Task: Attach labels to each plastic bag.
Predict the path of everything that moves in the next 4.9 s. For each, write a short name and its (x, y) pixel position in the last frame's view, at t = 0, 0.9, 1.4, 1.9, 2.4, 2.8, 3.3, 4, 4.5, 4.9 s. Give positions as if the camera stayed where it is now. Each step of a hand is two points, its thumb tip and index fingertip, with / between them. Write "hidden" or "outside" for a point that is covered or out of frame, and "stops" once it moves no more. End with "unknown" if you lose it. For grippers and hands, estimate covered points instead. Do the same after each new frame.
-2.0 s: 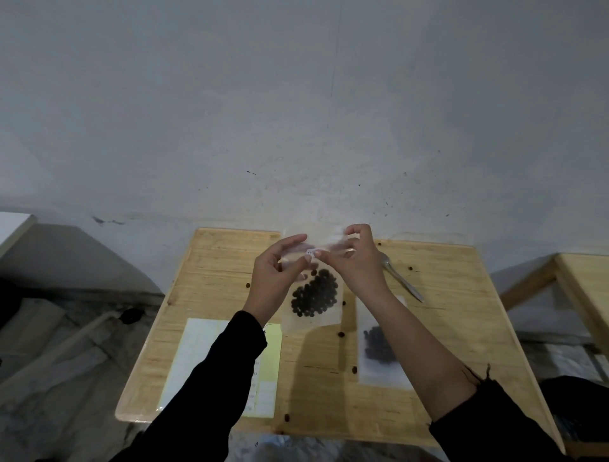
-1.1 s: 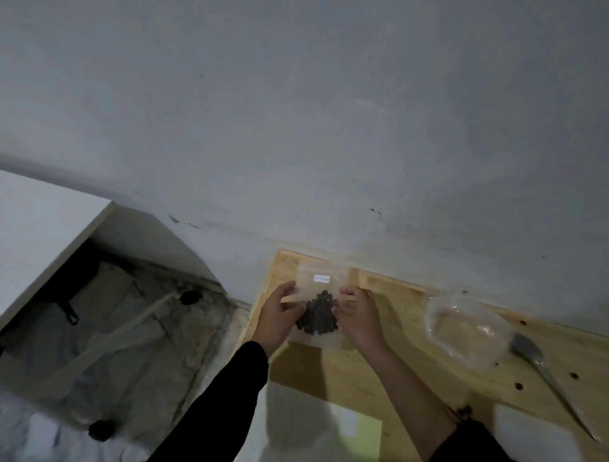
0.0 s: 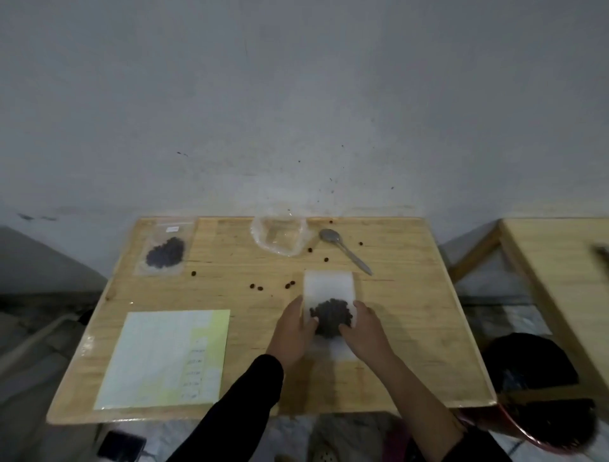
translucent pouch of coffee beans: (330, 312) (208, 307) (125, 345) (139, 336) (139, 336) (142, 336) (139, 338) (168, 323) (235, 280) (240, 275)
small white label: hidden hidden hidden hidden hidden hidden hidden (204, 312) (231, 249) (236, 243)
left hand: (317, 315)/(308, 294) (195, 299)/(192, 283) (103, 343)/(85, 334) (120, 334)/(105, 321) (124, 334)/(110, 319) (127, 334)/(114, 319) (125, 336)/(112, 321) (158, 317)/(143, 290) (231, 274)/(226, 239) (236, 267)/(233, 233)
right hand: (341, 322)/(352, 299) (235, 307)/(229, 296) (213, 350)/(211, 337) (208, 358)/(205, 352) (203, 351)/(205, 352) (202, 350)/(205, 348) (201, 352)/(200, 354) (214, 309)/(220, 303) (235, 244)/(238, 233) (244, 238)/(243, 229)

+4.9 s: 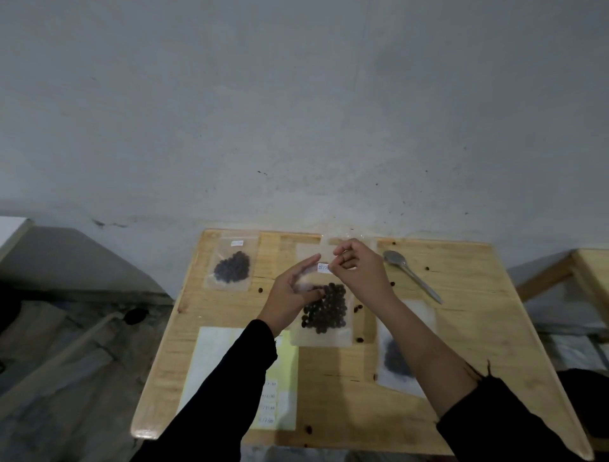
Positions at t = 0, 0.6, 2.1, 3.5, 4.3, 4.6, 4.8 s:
translucent pouch of coffee beans: (324, 300) (316, 305) (233, 259) stops
translucent pouch of coffee beans: (397, 353) (397, 353) (397, 353) (247, 346) (213, 378) (215, 377) (219, 374)
small white label: (324, 268) (313, 274) (237, 240) stops
left hand: (322, 293)/(319, 257) (314, 295)/(309, 263) (304, 256)/(303, 244) (235, 332)/(223, 317) (196, 367)/(182, 356) (198, 365)/(185, 353) (203, 363)/(190, 351)
right hand: (331, 263)/(333, 255) (315, 267)/(341, 249) (320, 255)/(322, 245) (299, 360)/(293, 342) (279, 388)/(277, 390) (277, 387)/(277, 382) (278, 387)/(278, 383)

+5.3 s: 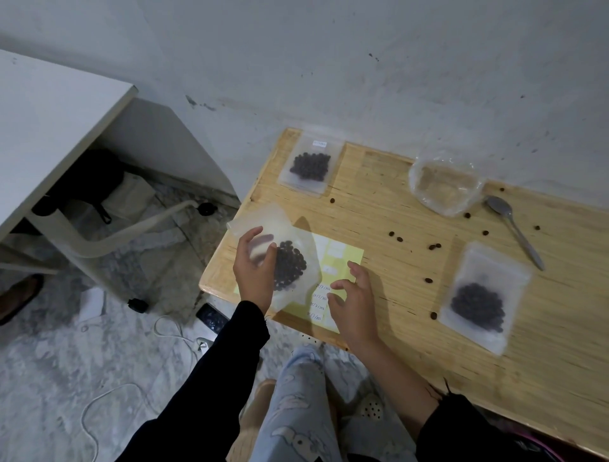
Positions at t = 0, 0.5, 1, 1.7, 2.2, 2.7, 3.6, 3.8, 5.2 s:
translucent pouch of coffee beans: (284, 259) (286, 255) (295, 249) (356, 225) (391, 215) (388, 211) (348, 179) (327, 164) (311, 160)
small white label: hidden hidden (324, 289) (386, 204) (398, 187) (393, 185) (354, 157) (336, 145) (318, 142)
left hand: (273, 245)/(264, 230) (276, 240)/(267, 224) (286, 237)/(280, 219) (353, 211)/(353, 184) (394, 202)/(401, 172) (392, 198)/(401, 168) (349, 164)/(354, 134) (321, 147)/(312, 121) (489, 319)/(483, 295)
right hand: (332, 294)/(331, 290) (326, 289)/(327, 292) (328, 283)/(327, 285) (389, 206)/(404, 197) (404, 184)/(416, 170) (401, 183)/(410, 171) (364, 179)/(378, 171) (340, 173)/(346, 166) (475, 320)/(489, 303)

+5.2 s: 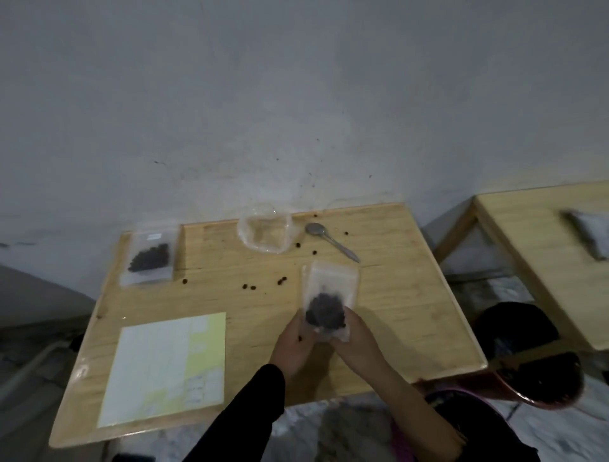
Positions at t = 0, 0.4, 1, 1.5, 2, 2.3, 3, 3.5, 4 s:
translucent pouch of coffee beans: (327, 305) (340, 305) (339, 306) (281, 282) (146, 330) (157, 329) (157, 331) (158, 337) (175, 330)
small white label: hidden hidden hidden hidden hidden (213, 376) (206, 376) (197, 366) (170, 303)
left hand: (320, 322)/(315, 305) (331, 333)/(332, 311) (335, 319)/(330, 301) (274, 286)/(260, 258) (133, 331)/(102, 313) (144, 333)/(117, 315) (141, 339)/(114, 316) (143, 348)/(116, 318) (161, 337)/(130, 298)
right hand: (313, 328)/(330, 307) (333, 328)/(344, 318) (344, 330)/(351, 324) (288, 303)/(305, 272) (209, 373)/(205, 362) (209, 383)/(207, 375) (205, 377)/(203, 377) (207, 362)/(205, 359) (181, 298)/(183, 294)

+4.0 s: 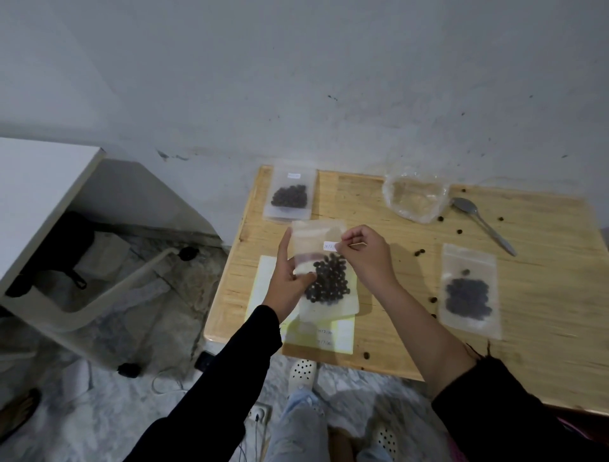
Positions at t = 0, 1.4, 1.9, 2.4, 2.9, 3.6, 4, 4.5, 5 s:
translucent pouch of coffee beans: (325, 272) (340, 264) (298, 219) (295, 193) (288, 194) stops
translucent pouch of coffee beans: (469, 291) (469, 291) (469, 291) (469, 291) (473, 288) (425, 255) (293, 273) (285, 289) (295, 281)
small white label: (330, 246) (340, 234) (297, 191) (295, 183) (293, 176) stops
left hand: (312, 276)/(289, 231) (328, 265)/(312, 217) (281, 212)/(270, 183) (297, 181)/(293, 169) (451, 293)/(442, 272) (419, 251)/(408, 218) (285, 271)/(271, 247) (279, 289)/(265, 265) (291, 282)/(281, 256)
right hand: (337, 244)/(342, 240) (338, 231)/(351, 223) (314, 221)/(322, 210) (334, 202)/(334, 190) (486, 316)/(500, 306) (434, 273)/(442, 264) (345, 327)/(341, 314) (335, 338)/(333, 331) (337, 329)/(335, 329)

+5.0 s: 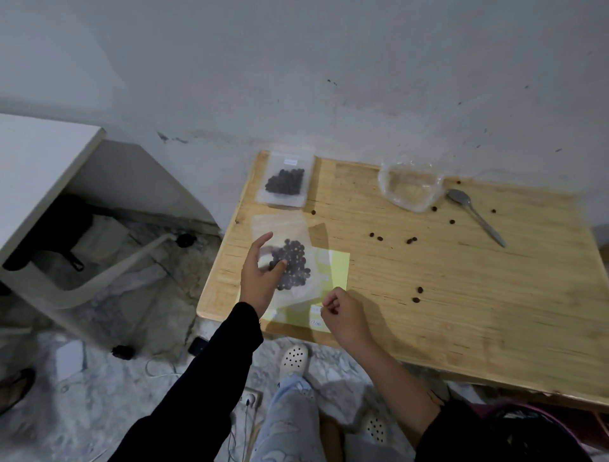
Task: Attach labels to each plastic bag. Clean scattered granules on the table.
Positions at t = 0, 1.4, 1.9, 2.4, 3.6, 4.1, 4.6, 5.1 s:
translucent pouch of coffee beans: (287, 260) (343, 196) (341, 200) (325, 190) (285, 174) stops
small white label: (324, 305) (348, 170) (349, 175) (329, 165) (289, 157) stops
loose coffee bean: (353, 336) (353, 336) (353, 336) (353, 336) (353, 336) (353, 342) (368, 329) (442, 307)
left hand: (284, 262)/(275, 235) (336, 196)/(338, 146) (336, 198)/(341, 149) (316, 188)/(325, 156) (331, 253)/(334, 242) (328, 282)/(322, 264) (342, 269)/(335, 253) (344, 262)/(339, 247)
right hand: (327, 310)/(325, 309) (363, 162)/(361, 153) (348, 165)/(365, 159) (342, 172)/(362, 159) (360, 297)/(359, 289) (350, 339)/(349, 333) (368, 327)/(361, 322) (424, 298)/(428, 299)

